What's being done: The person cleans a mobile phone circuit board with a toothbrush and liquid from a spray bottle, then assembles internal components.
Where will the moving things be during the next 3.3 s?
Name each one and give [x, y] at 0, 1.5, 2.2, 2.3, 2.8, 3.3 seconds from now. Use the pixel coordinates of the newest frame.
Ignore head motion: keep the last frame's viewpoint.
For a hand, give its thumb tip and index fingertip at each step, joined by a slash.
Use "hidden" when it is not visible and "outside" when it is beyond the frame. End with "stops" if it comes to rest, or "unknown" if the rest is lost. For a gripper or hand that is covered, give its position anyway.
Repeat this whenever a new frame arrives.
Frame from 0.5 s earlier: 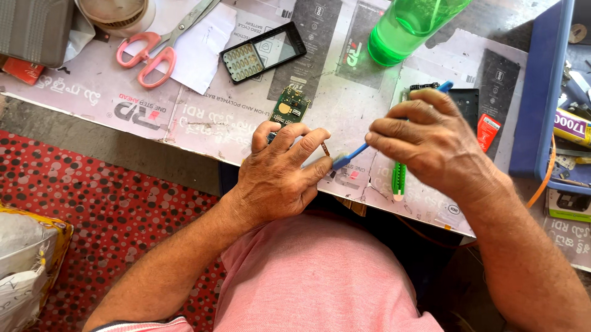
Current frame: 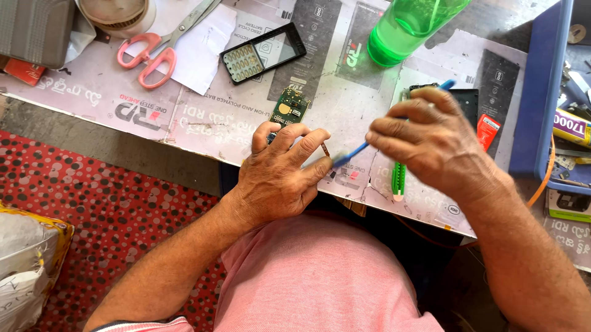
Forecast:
right hand: [386, 148]/[369, 138] [385, 151]/[369, 141] [395, 140]/[376, 135] [390, 144]/[371, 139] [387, 150]/[371, 140] [387, 144]/[372, 136]

